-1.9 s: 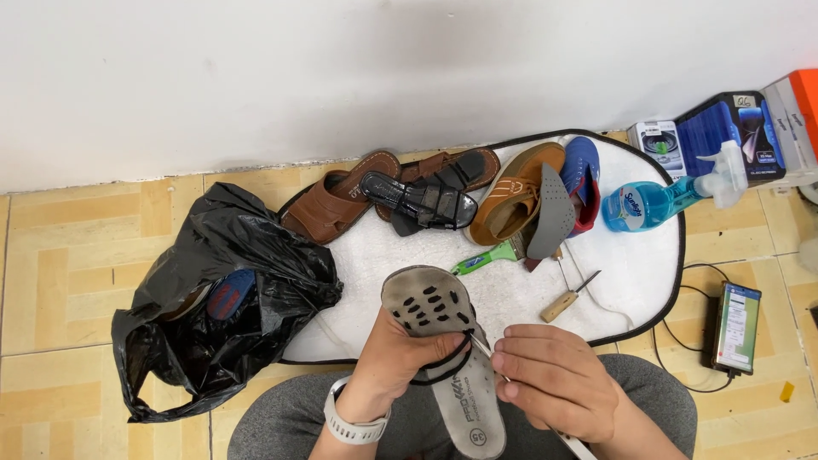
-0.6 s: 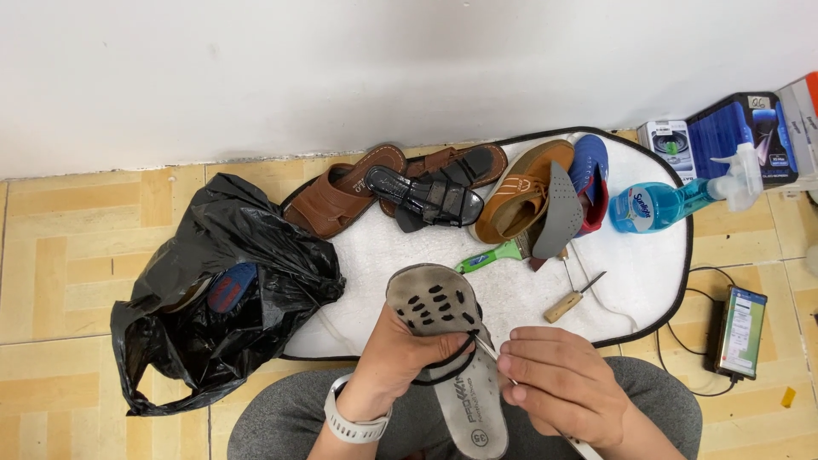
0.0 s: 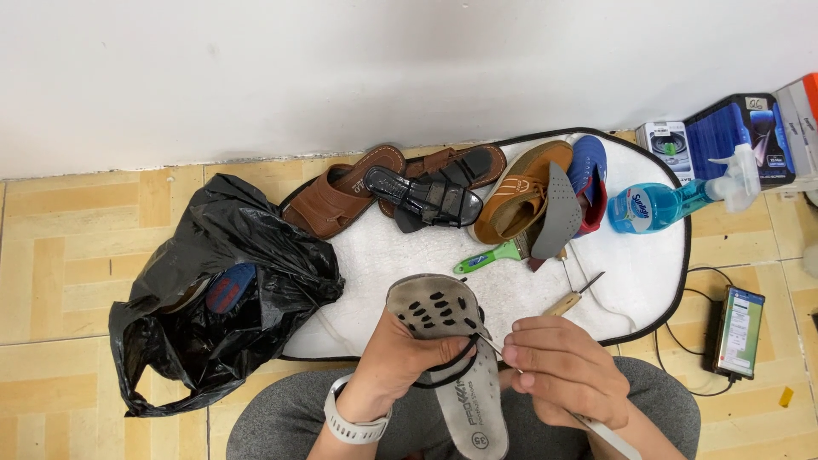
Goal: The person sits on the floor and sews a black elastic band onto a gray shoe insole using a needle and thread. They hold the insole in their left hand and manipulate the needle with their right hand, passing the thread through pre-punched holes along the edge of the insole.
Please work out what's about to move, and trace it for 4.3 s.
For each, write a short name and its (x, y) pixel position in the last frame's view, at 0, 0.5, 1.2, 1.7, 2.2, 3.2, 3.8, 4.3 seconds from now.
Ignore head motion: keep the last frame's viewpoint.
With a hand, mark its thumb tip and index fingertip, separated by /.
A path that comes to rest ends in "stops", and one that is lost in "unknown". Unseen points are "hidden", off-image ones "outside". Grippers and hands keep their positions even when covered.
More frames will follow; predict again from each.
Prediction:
metal tweezers: (514, 365) (501, 372) (498, 375) (505, 370) (511, 364) (514, 364) (502, 372) (510, 363)
right hand: (507, 378)/(519, 377) (502, 403)/(503, 390) (494, 405)/(496, 395) (500, 395)/(507, 388) (511, 375)/(517, 373) (509, 380)/(516, 375) (497, 398)/(500, 390) (501, 384)/(510, 376)

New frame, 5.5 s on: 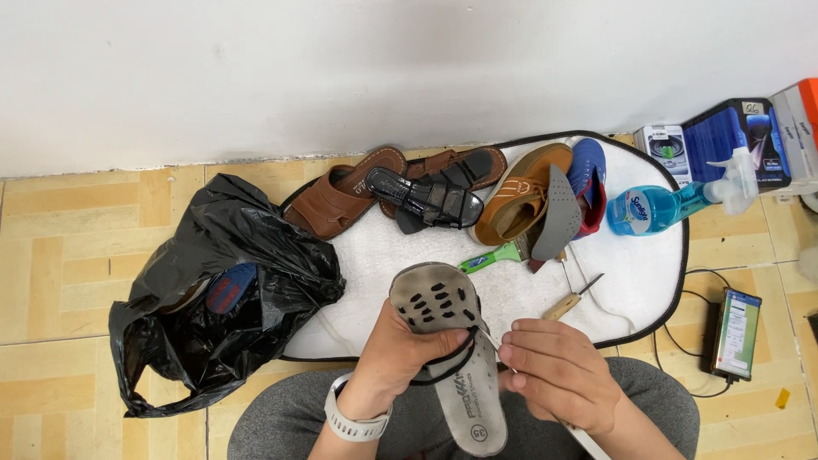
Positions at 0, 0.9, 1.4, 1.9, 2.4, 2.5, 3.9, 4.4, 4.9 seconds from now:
gray insole laced with black cord: (455, 355) (454, 360) (452, 353) (455, 358) (453, 357) (452, 359) hidden (304, 305) (332, 324)
metal tweezers: (509, 364) (511, 365) (503, 368) (509, 369) (506, 373) (503, 376) (509, 337) (506, 342) (508, 345)
right hand: (502, 381)/(511, 376) (500, 381)/(510, 376) (496, 390)/(502, 382) (499, 385)/(505, 378) (498, 389)/(506, 385) (495, 395)/(504, 391) (517, 366)/(514, 379) (512, 377)/(507, 372) (515, 373)/(512, 369)

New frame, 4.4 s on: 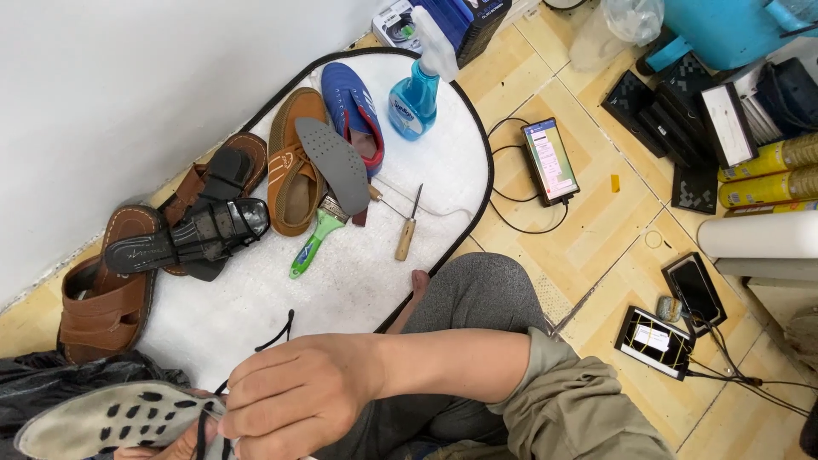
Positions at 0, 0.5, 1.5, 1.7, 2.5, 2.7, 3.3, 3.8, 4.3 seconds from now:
gray insole laced with black cord: (160, 424) (184, 432) (235, 445) stops
metal tweezers: (220, 420) (232, 416) (245, 457) outside (255, 452) outside (256, 448) stops
left hand: (211, 416)/(195, 404) (230, 422)/(228, 402) (216, 444)/(196, 393) (215, 442)/(195, 401) (211, 447)/(189, 396) (212, 445)/(193, 392) stops
right hand: (238, 454)/(240, 447) (252, 440)/(249, 437) outside outside outside outside outside stops

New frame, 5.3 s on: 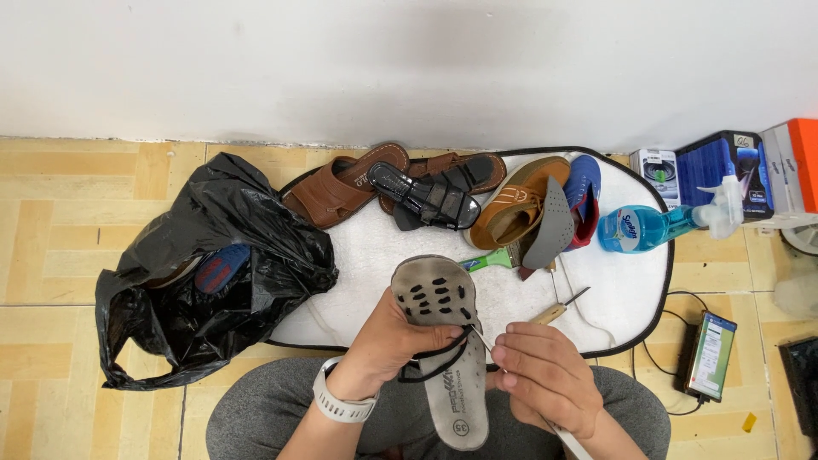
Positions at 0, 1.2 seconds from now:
gray insole laced with black cord: (445, 350) (430, 279)
metal tweezers: (502, 365) (509, 307)
left hand: (455, 337)/(453, 290) (404, 262)/(376, 240)
right hand: (496, 379)/(502, 375) (578, 249)/(579, 234)

